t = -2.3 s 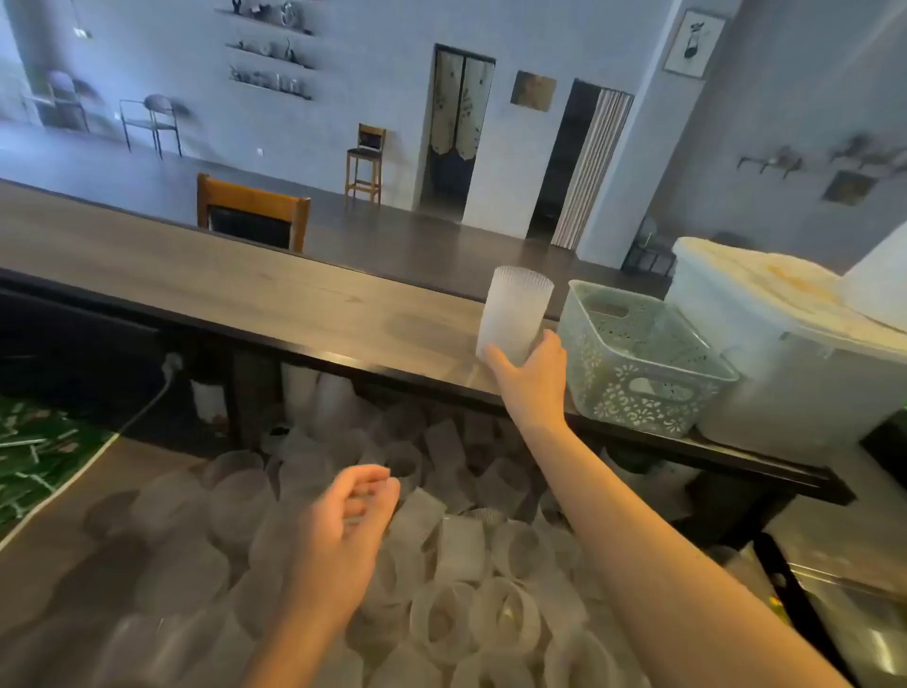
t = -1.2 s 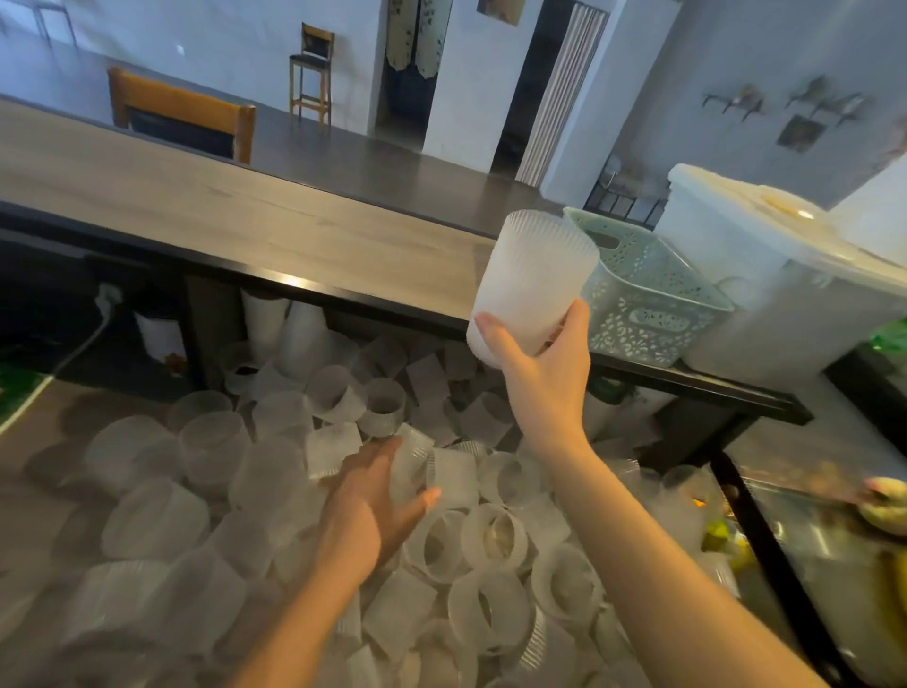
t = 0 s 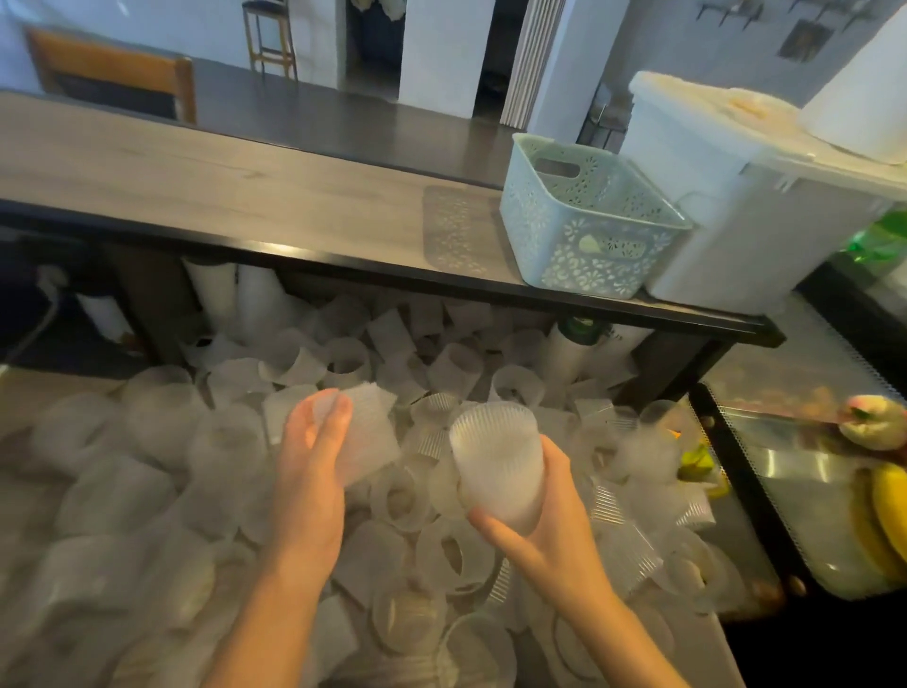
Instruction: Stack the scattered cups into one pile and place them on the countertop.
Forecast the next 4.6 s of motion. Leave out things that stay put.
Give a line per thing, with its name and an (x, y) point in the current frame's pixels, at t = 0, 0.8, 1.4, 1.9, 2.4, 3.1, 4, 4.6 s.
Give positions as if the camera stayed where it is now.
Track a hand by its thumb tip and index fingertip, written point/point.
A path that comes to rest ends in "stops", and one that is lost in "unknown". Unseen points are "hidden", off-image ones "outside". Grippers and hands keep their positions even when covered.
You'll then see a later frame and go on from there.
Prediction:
stack of ribbed translucent cups: (497, 462) (534, 594) (629, 623) (591, 619) (551, 600) (547, 614) (643, 606) (629, 593)
ribbed clear plastic cup: hidden hidden (466, 563) (450, 546) (516, 553) (514, 562) hidden hidden
ribbed clear plastic cup: hidden hidden (550, 524) (550, 524) (550, 524) (550, 524) (550, 524) (563, 503)
left hand: (348, 399)/(344, 390) (561, 548)/(523, 494) (497, 595)/(438, 532) (478, 546)/(420, 488) (551, 578)/(502, 509) (544, 595)/(498, 487) (580, 528)/(517, 468) (577, 493)/(530, 452)
right hand: (465, 516)/(521, 432) (490, 656)/(518, 531) (589, 674)/(644, 592) (562, 671)/(605, 589) (527, 662)/(550, 557) (523, 681)/(550, 572) (612, 649)/(669, 578) (600, 635)/(650, 567)

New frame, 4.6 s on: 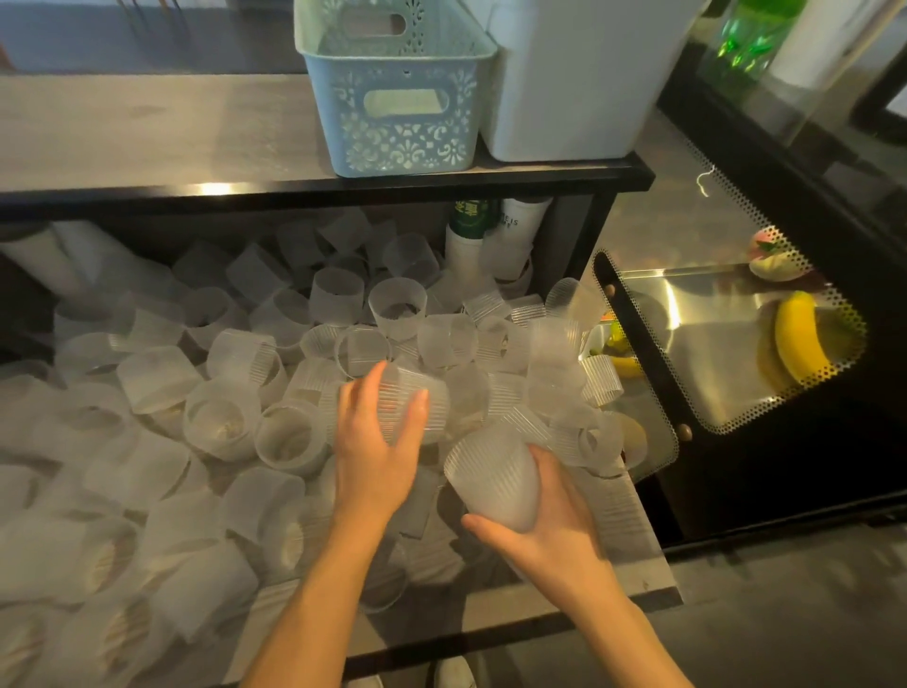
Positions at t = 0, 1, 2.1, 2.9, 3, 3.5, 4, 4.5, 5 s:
stack of ribbed translucent cups: (493, 477) (457, 513) (598, 505) (480, 506) (463, 509) (494, 510) (481, 536) (463, 539) (414, 548)
ribbed clear plastic cup: (411, 406) (437, 486) hidden hidden hidden hidden hidden hidden hidden
ribbed clear plastic cup: (522, 427) (522, 427) (509, 445) (424, 457) (407, 462) hidden hidden hidden hidden
ribbed clear plastic cup: hidden hidden hidden hidden hidden hidden (383, 565) (383, 565) (341, 516)
left hand: (420, 393)/(389, 363) (462, 504)/(448, 430) (540, 423)/(505, 440) (450, 473)/(412, 399) (436, 479)/(399, 403) (423, 497)/(411, 434) (423, 577)/(350, 521) (409, 575)/(354, 526) (364, 528)/(328, 459)
right hand: (461, 521)/(517, 447) (424, 579)/(464, 472) (565, 551)/(626, 472) (455, 565)/(496, 467) (437, 571)/(478, 471) (467, 572)/(518, 473) (464, 595)/(508, 490) (450, 604)/(482, 497) (396, 619)/(426, 498)

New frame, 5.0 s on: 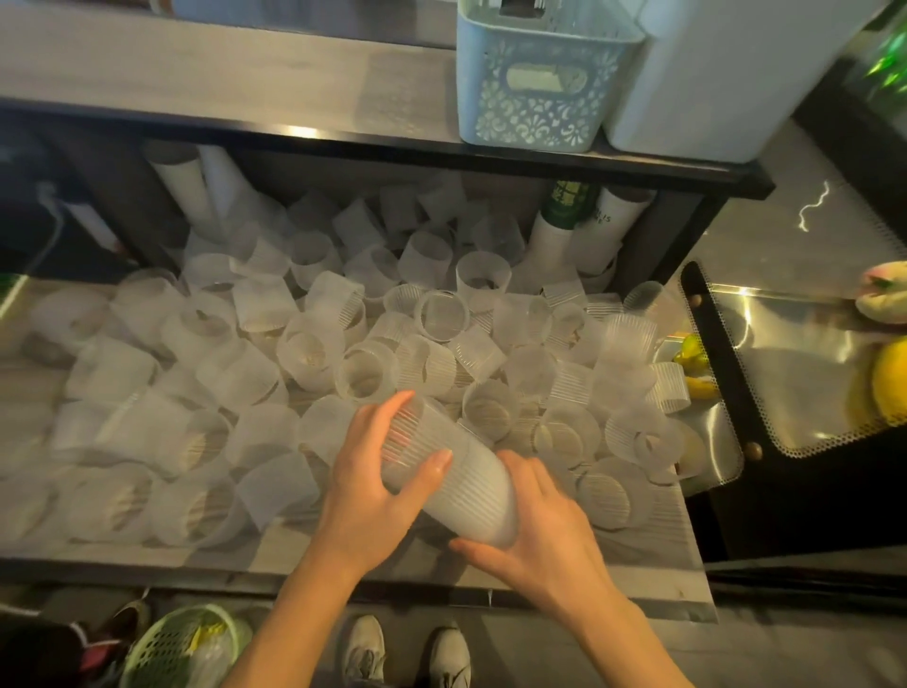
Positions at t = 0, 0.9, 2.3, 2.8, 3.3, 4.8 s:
stack of ribbed translucent cups: (472, 491) (434, 480) (434, 457) (416, 467) (411, 462) (406, 489)
ribbed clear plastic cup: (278, 489) (278, 489) (278, 489) (278, 489) (278, 489) (305, 457)
left hand: (441, 454)/(414, 391) (360, 451)/(357, 413) (346, 389)/(347, 359) (381, 399)/(380, 366) (397, 412)/(395, 374) (298, 434)/(278, 419)
right hand: (449, 546)/(488, 452) (416, 538)/(450, 456) (414, 510)/(455, 432) (398, 522)/(435, 437) (376, 517)/(418, 427) (388, 550)/(426, 456)

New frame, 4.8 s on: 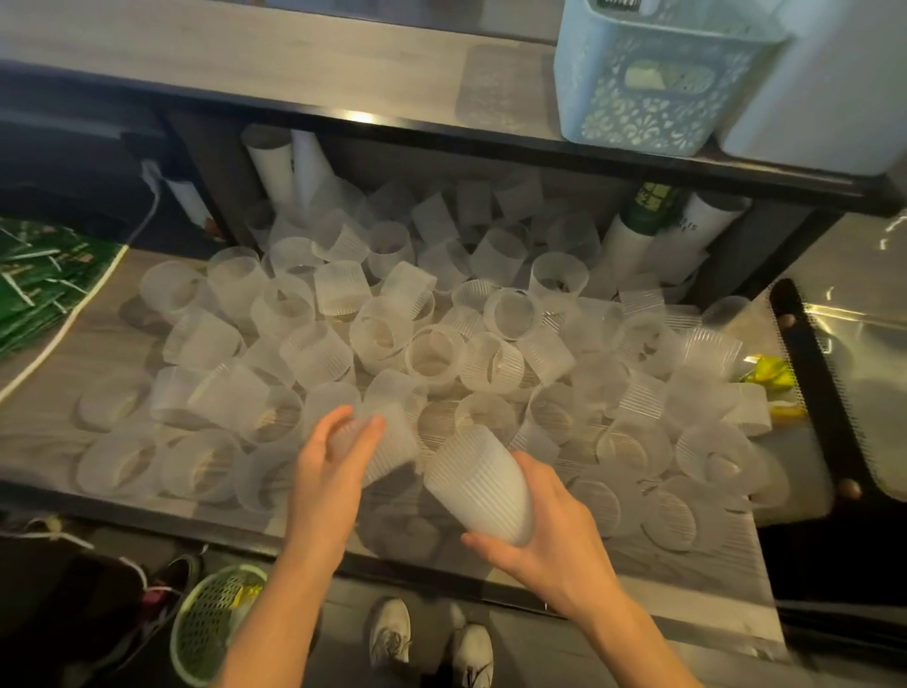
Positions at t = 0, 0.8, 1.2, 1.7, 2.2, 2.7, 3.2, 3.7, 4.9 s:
stack of ribbed translucent cups: (480, 484) (491, 468) (575, 490) (584, 488) (550, 478) (545, 478) (611, 497) (618, 505) (602, 506)
ribbed clear plastic cup: (377, 441) (479, 437) hidden hidden hidden hidden hidden hidden hidden
ribbed clear plastic cup: (485, 418) (485, 418) (485, 418) (491, 421) (439, 411) (507, 424) hidden hidden hidden
ribbed clear plastic cup: (533, 445) (533, 445) (533, 445) (533, 445) (533, 445) (533, 445) (533, 445) (540, 456) (596, 459)
left hand: (383, 418)/(359, 401) (471, 454)/(455, 402) (479, 441)/(459, 436) (504, 446)/(470, 377) (451, 409)/(414, 372) (533, 437)/(509, 385) (524, 436)/(493, 405) (565, 464)/(514, 432) (617, 460)/(593, 414)
right hand: (463, 542)/(500, 453) (465, 526)/(508, 443) (549, 539)/(606, 467) (562, 536)/(614, 464) (533, 530)/(584, 450) (521, 527)/(564, 436) (584, 544)/(653, 478) (596, 558)/(661, 495) (572, 565)/(624, 489)

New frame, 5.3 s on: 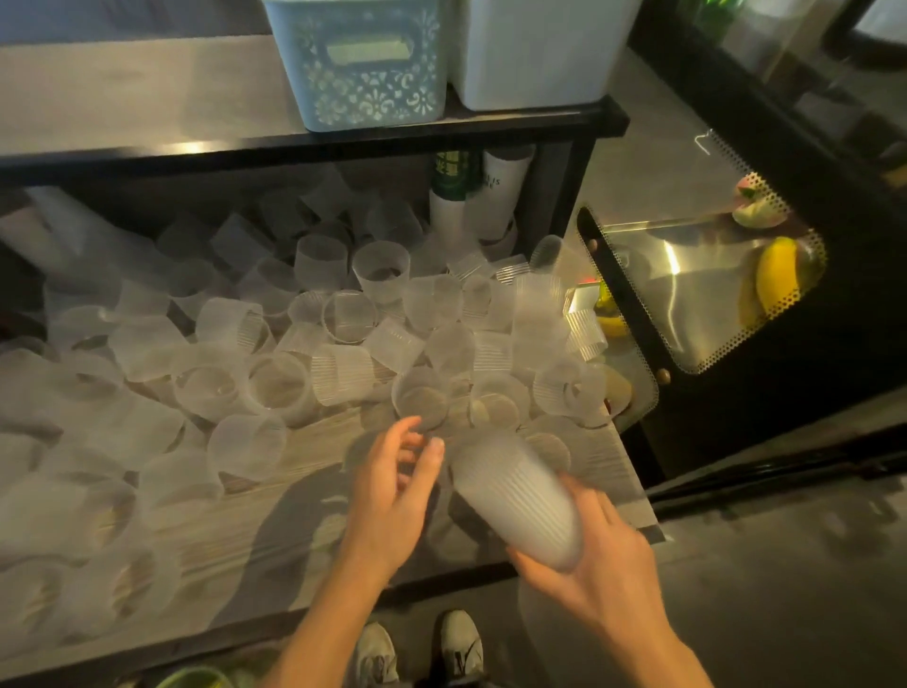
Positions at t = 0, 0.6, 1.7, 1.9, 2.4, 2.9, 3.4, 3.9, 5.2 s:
stack of ribbed translucent cups: (517, 498) (544, 498) (554, 497) (548, 510) (558, 506) (627, 510) (610, 517) (541, 501) (636, 480)
ribbed clear plastic cup: hidden (481, 460) (512, 445) (511, 461) hidden hidden hidden hidden hidden
ribbed clear plastic cup: (550, 445) (550, 445) (550, 445) (550, 445) (550, 445) (555, 448) (501, 442) (492, 447) hidden
left hand: (441, 446)/(430, 415) (506, 485)/(468, 412) (533, 449)/(504, 405) (522, 458)/(506, 419) (550, 458)/(534, 419) (573, 485)/(550, 396) (530, 443)/(493, 396) (516, 452)/(498, 406) (571, 430)/(544, 378)
right hand: (504, 562)/(542, 485) (535, 556)/(574, 483) (534, 546)/(577, 467) (530, 562)/(573, 485) (539, 557)/(582, 487) (612, 564)/(660, 500) (596, 570)/(639, 501) (530, 551)/(571, 471) (614, 533)/(673, 476)

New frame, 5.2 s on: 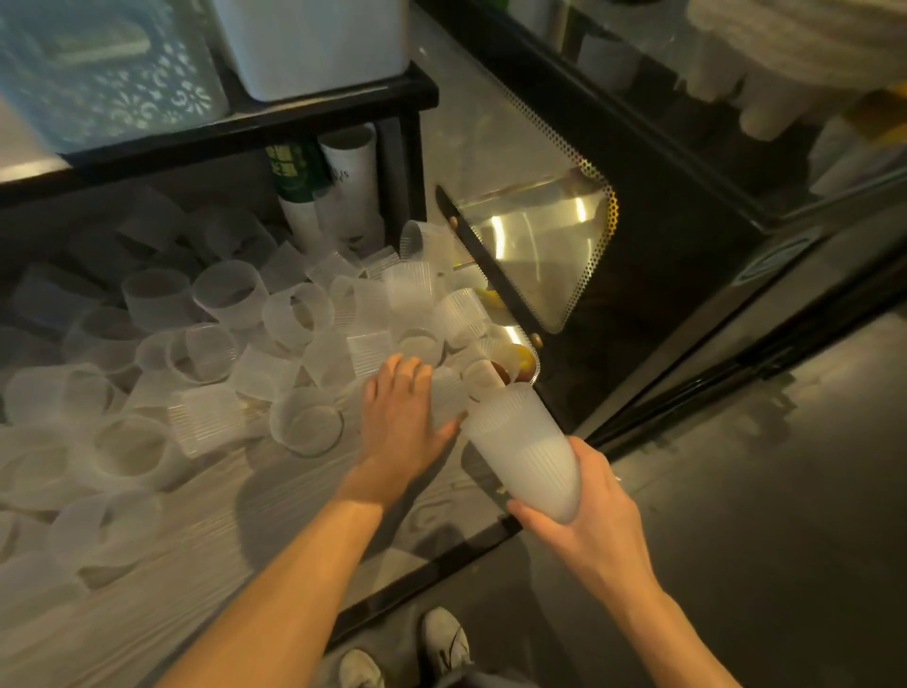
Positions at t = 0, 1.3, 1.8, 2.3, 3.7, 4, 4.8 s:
stack of ribbed translucent cups: (523, 451) (381, 497) (465, 440) (461, 437) (369, 471) (391, 446) (350, 463)
ribbed clear plastic cup: (441, 393) (322, 469) hidden hidden hidden hidden hidden
ribbed clear plastic cup: (306, 420) (306, 420) (306, 420) (306, 420) (306, 420) (306, 420) (240, 446)
left hand: (464, 415)/(429, 369) (320, 460)/(324, 406) (401, 426)/(363, 384) (401, 413)/(350, 370) (277, 451)/(228, 432) (340, 444)/(268, 405) (234, 441)/(221, 410)
right hand: (509, 510)/(557, 438) (374, 563)/(400, 452) (454, 503)/(497, 413) (457, 499)/(494, 415) (376, 539)/(404, 436) (397, 510)/(427, 417) (359, 529)/(374, 426)

